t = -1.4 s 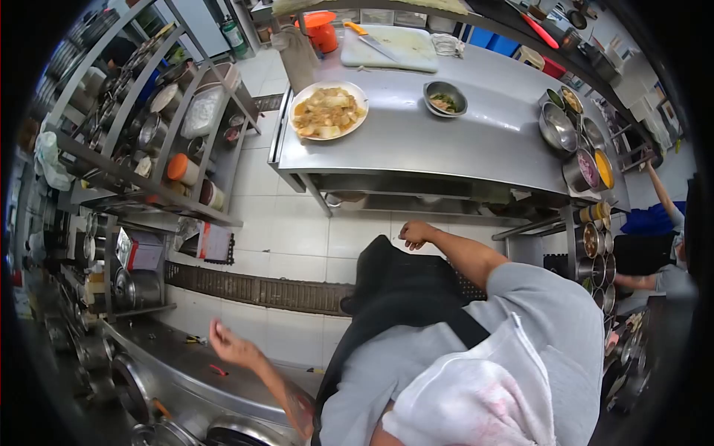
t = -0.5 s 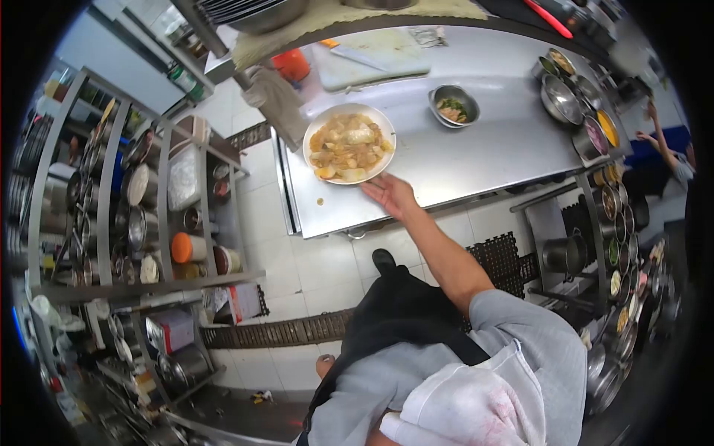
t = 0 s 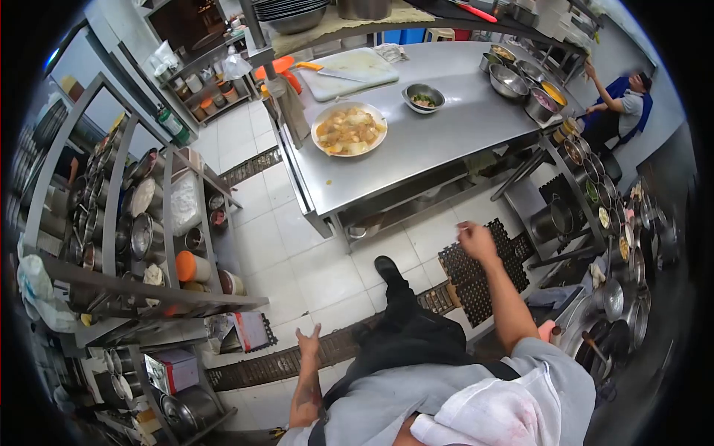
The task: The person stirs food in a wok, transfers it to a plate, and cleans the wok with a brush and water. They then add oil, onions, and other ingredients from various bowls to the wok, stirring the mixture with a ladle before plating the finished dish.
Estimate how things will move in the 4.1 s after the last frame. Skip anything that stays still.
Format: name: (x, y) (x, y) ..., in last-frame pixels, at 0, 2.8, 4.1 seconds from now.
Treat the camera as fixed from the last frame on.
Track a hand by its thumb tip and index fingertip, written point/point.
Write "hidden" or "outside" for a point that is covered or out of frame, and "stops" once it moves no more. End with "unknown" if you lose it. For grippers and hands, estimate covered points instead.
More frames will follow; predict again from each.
left hand: (320, 324)/(297, 325) (182, 12)/(180, 13) (341, 352)/(335, 350)

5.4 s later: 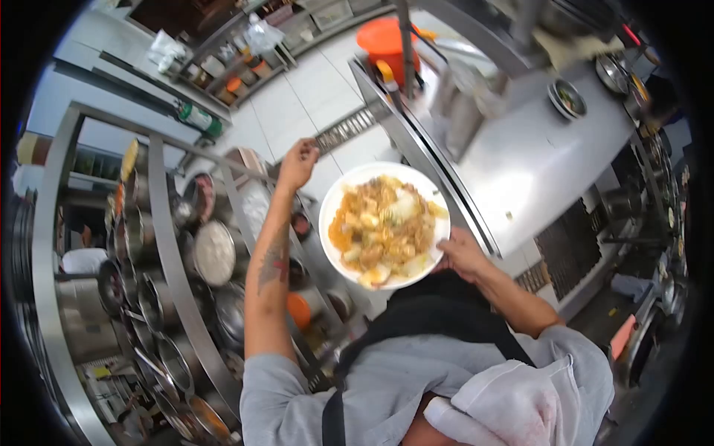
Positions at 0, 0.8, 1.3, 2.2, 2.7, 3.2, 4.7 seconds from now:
white plate of stir-fried food: (384, 225) (300, 44) outside outside outside outside hidden
left hand: (319, 149)/(316, 139) (285, 171)/(284, 175) (266, 37)/(267, 39) (248, 53)/(247, 57) (256, 45)/(256, 48) (301, 51)/(300, 53) (495, 326)/(497, 322)
right hand: (441, 241)/(430, 230) (318, 47)/(319, 46) outside outside (312, 93)/(313, 95) (261, 113)/(265, 117) (399, 386)/(397, 383)

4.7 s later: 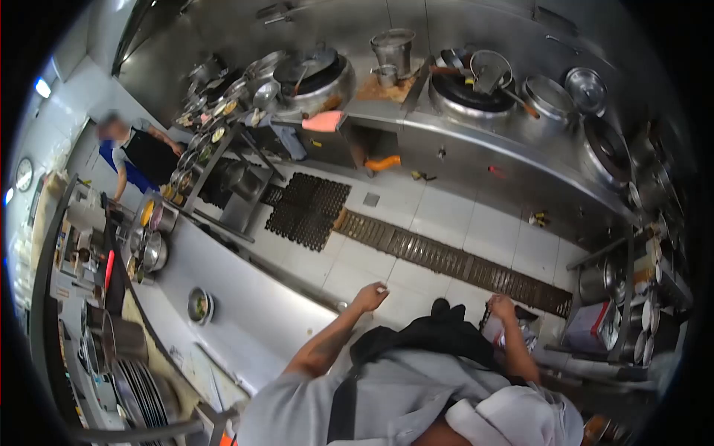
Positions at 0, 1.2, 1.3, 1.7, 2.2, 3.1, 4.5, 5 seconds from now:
long metal ladle with wooden handle: (300, 78) (284, 52) (287, 54) (244, 35) (231, 48) (233, 36) (247, 38) (231, 44)
left hand: (387, 289)/(385, 286) (305, 87)/(294, 84) (306, 88)/(301, 90) (260, 63)/(260, 64) (250, 63)/(250, 63) (250, 41)/(248, 41) (259, 57)/(258, 59) (247, 57)/(248, 57)
right hand: (491, 301)/(491, 302) (391, 220)/(387, 224) (377, 209)/(378, 212) (334, 129)/(340, 130) (278, 177)/(282, 179) (282, 172)/(287, 174) (299, 160)/(304, 163) (293, 169)/(296, 174)

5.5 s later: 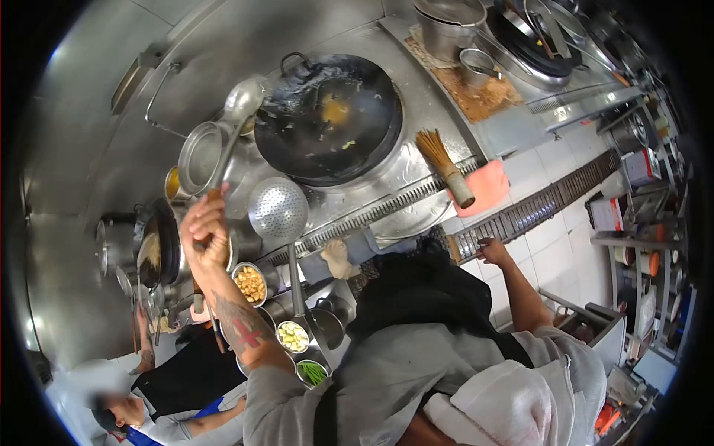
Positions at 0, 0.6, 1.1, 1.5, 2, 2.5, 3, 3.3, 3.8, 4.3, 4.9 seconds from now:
long metal ladle with wooden handle: (231, 145) (200, 180) (193, 182) (185, 155) (293, 176) (324, 175) (309, 181) (294, 170) (301, 184) (321, 181) (301, 183)
bamboo wok brush: (445, 167) (445, 167) (445, 167) (442, 166) (460, 117) (330, 83) (333, 118) (348, 115) (336, 130) (334, 143) (334, 104)
left hand: (202, 197)/(224, 182) (223, 225)/(220, 223) (185, 190)/(185, 194) (173, 193)/(190, 176) (301, 212)/(308, 203) (314, 215)/(320, 211) (296, 217)/(305, 220) (281, 214)/(278, 203) (277, 218)/(284, 217) (307, 234)/(327, 218) (304, 233)/(314, 231)
right hand: (482, 247)/(478, 241) (470, 279)/(468, 269) (482, 244)/(480, 234) (457, 177)/(463, 163) (465, 133)/(458, 128) (365, 98)/(352, 80) (353, 111)/(350, 106) (354, 121)/(356, 115) (369, 141)/(367, 133) (380, 141)/(375, 129) (363, 125)/(356, 110)

